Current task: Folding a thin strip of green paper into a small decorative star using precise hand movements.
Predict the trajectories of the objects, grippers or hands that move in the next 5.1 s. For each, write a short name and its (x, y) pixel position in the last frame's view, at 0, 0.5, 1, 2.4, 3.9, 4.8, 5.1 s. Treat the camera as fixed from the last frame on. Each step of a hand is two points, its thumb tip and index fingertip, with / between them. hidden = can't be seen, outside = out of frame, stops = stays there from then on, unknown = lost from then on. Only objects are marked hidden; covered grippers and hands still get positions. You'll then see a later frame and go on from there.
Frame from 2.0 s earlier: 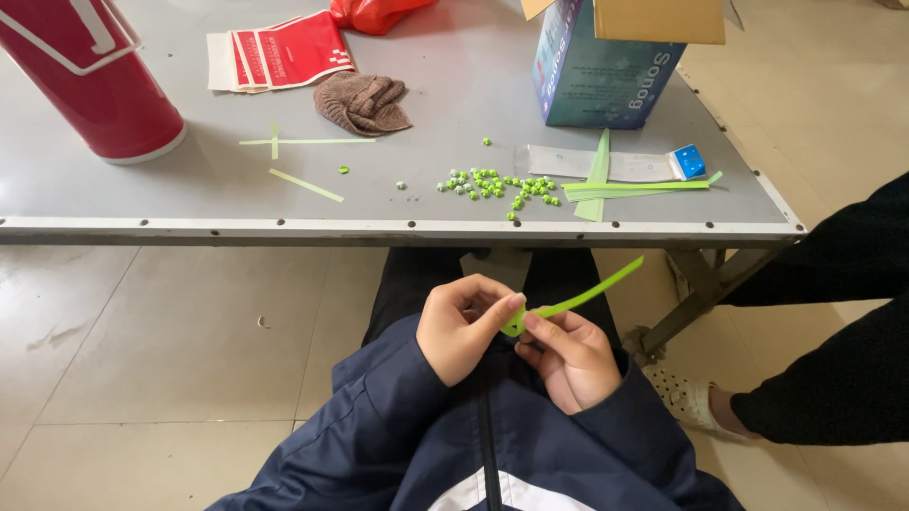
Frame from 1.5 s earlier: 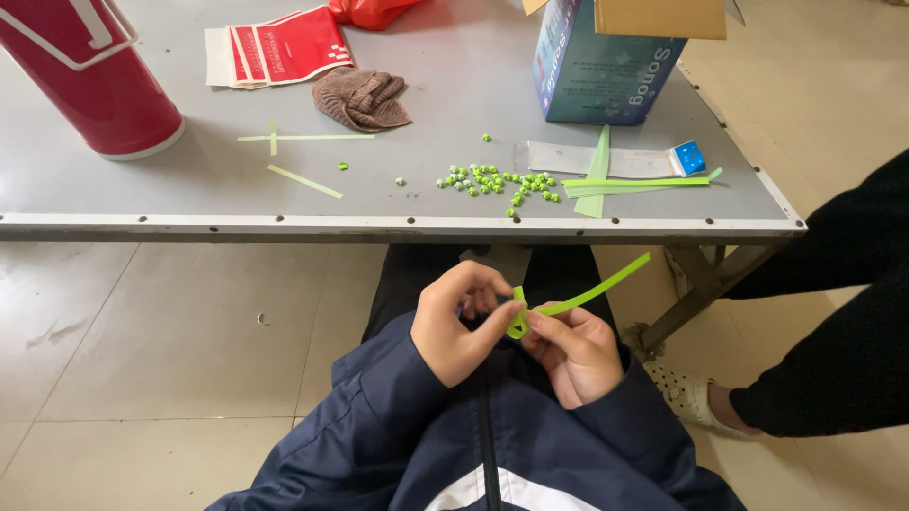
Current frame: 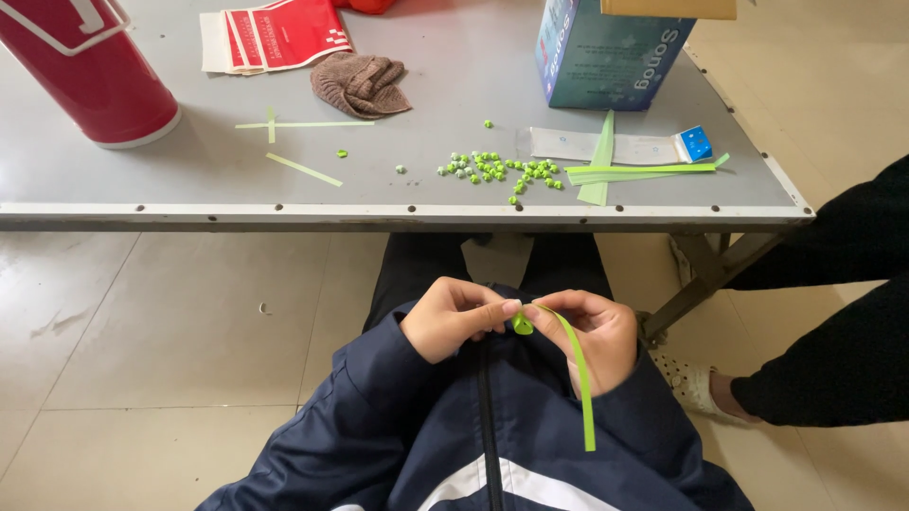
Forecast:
green paper strip (origami star): (560, 319) (560, 324) (564, 321) (571, 315) (496, 299) (510, 316) (506, 311)
left hand: (521, 306)/(517, 314) (521, 308)/(518, 320) (519, 315)/(516, 309) (519, 343)/(519, 336) (506, 300)/(509, 299) (507, 297)/(509, 296) (512, 307)/(515, 303)
right hand: (521, 312)/(534, 304) (521, 311)/(534, 305) (523, 313)/(533, 307) (531, 315)/(541, 296) (511, 319)/(513, 308) stops

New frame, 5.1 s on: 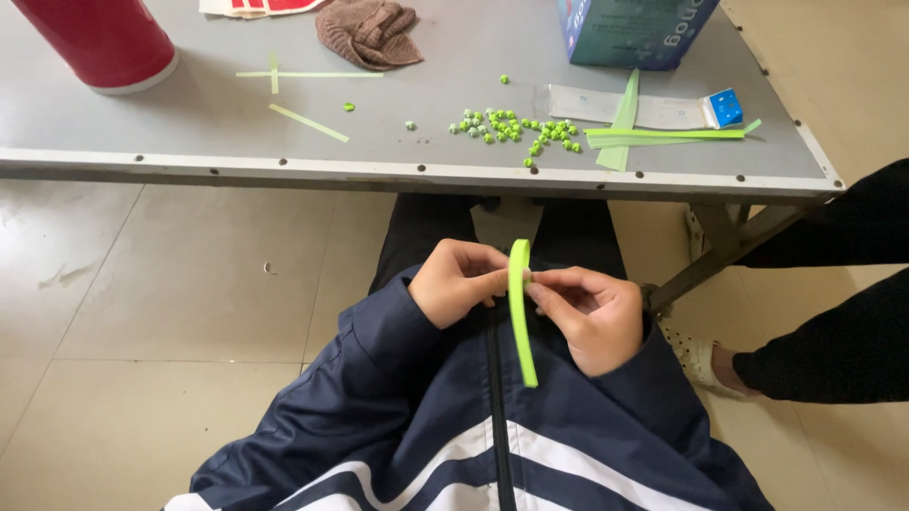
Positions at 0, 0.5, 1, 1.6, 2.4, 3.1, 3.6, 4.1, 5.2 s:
green paper strip (origami star): (517, 280) (500, 269) (485, 255) (509, 275) (527, 302) (557, 342) (557, 333) (555, 341) (521, 294)
left hand: (524, 276)/(526, 272) (530, 271)/(526, 270) (524, 277)/(521, 286) (535, 279)/(539, 280) (536, 287)/(533, 280) (512, 260)/(523, 246) (513, 259)/(518, 244) (519, 255)/(519, 241) (520, 291)/(526, 282)
right hand: (529, 290)/(530, 278) (531, 291)/(533, 281) (537, 294)/(537, 278) (538, 284)/(543, 273) (539, 285)/(537, 276) (521, 268)/(530, 254) (526, 262)/(531, 256) (521, 259)/(530, 251) (520, 293)/(539, 287)

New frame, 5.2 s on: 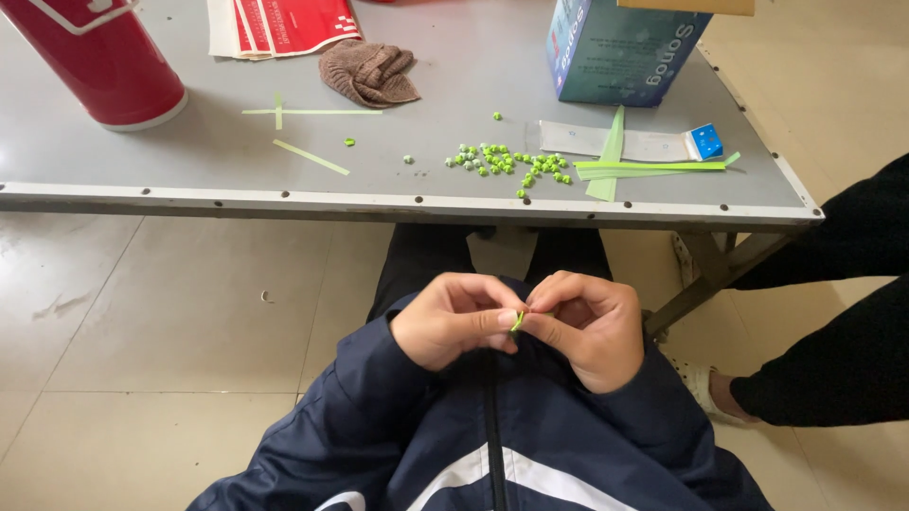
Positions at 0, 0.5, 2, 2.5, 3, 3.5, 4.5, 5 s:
green paper strip (origami star): (517, 321) (512, 292) (515, 290) (512, 292) (513, 302) (511, 290) (514, 289) (512, 301)
left hand: (516, 318)/(522, 309) (507, 276)/(511, 277) (513, 289)/(513, 273) (506, 284)/(509, 273) (510, 292)/(527, 283) (510, 276)/(517, 268) (507, 278)/(512, 269) (509, 288)/(515, 291)
right hand: (516, 320)/(535, 314) (523, 291)/(527, 285) (519, 292)/(528, 285) (522, 294)/(527, 284) (513, 301)/(528, 282) (520, 295)/(526, 280) stops

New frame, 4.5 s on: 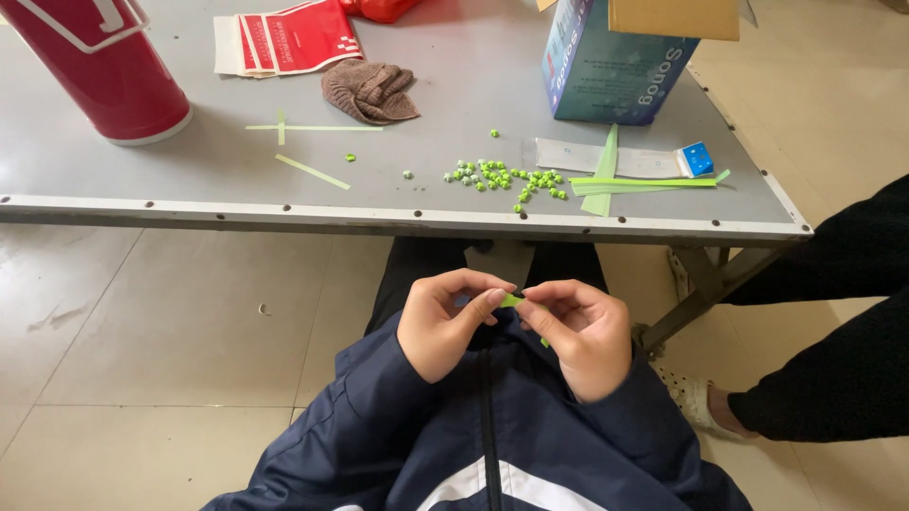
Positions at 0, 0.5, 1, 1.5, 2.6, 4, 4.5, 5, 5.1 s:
green paper strip (origami star): (511, 301) (509, 312) (514, 304) (512, 304) (517, 303) (535, 308) (519, 299) stops
left hand: (505, 289)/(509, 281) (507, 300)/(512, 302) (513, 296)/(522, 284) (509, 295)/(509, 284) (513, 302)/(514, 290) (514, 295)/(527, 295) (516, 298)/(517, 282) stops

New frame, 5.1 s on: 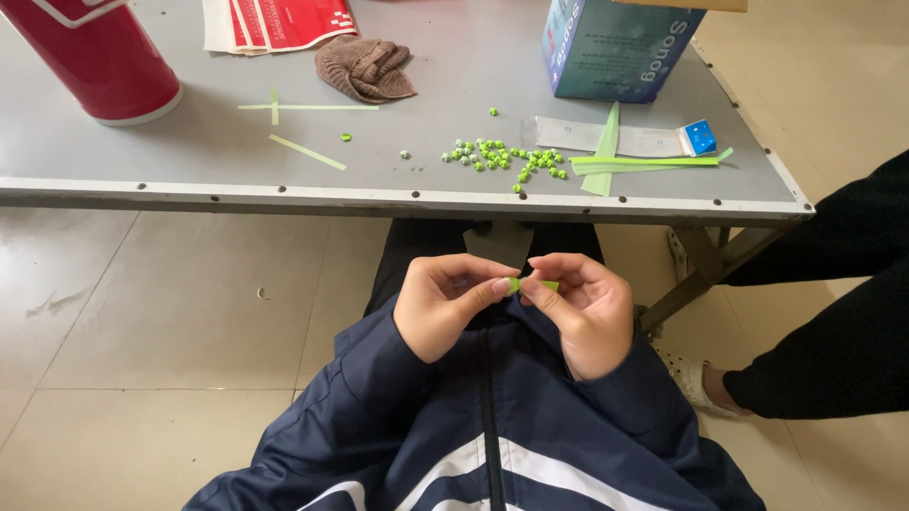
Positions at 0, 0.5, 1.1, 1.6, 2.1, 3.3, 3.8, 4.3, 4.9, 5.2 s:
green paper strip (origami star): (516, 285) (517, 288) (510, 283) (516, 282) (514, 282) (515, 290) (517, 284) (523, 287) (509, 315) (511, 318)
left hand: (512, 281)/(514, 267) (518, 292)/(533, 275) (507, 273)/(508, 263) (521, 287)/(525, 271) (511, 281)/(512, 268) (513, 282)/(528, 276) (508, 284)/(491, 267) (514, 290)/(514, 275) (499, 323)/(500, 309) (503, 322)/(501, 310)
right hand: (523, 283)/(535, 265) (519, 289)/(534, 267) (520, 282)/(532, 264) (521, 282)/(536, 260) (514, 282)/(524, 259) (520, 286)/(533, 259) (507, 304)/(525, 273) (510, 298)/(526, 275) (492, 325)/(507, 301) (493, 329)/(512, 307)

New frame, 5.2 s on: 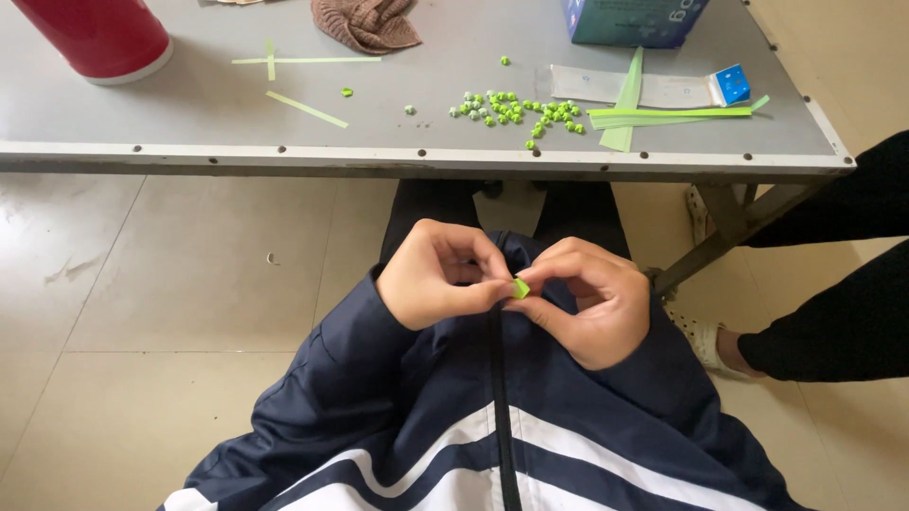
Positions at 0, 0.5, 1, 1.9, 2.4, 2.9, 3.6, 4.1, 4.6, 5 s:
green paper strip (origami star): (521, 287) (529, 281) (527, 285) (535, 283) (534, 285) (538, 281) (540, 282) (543, 284) (526, 281) hidden
left hand: (513, 291)/(511, 279) (519, 276)/(516, 266) (521, 295)/(516, 276) (524, 278)/(518, 273) (528, 282)/(520, 273) (529, 270)/(522, 266) (524, 276)/(531, 265) (527, 284)/(532, 272) (524, 278)/(516, 278) (519, 279)/(522, 257)
right hand: (502, 299)/(522, 276) (510, 290)/(534, 272) (508, 296)/(528, 277) (514, 298)/(539, 274) (515, 300)/(540, 276) (515, 295)/(547, 275) (522, 296)/(547, 273) (526, 296)/(544, 281) (513, 279)/(525, 272) (516, 273)/(519, 273)

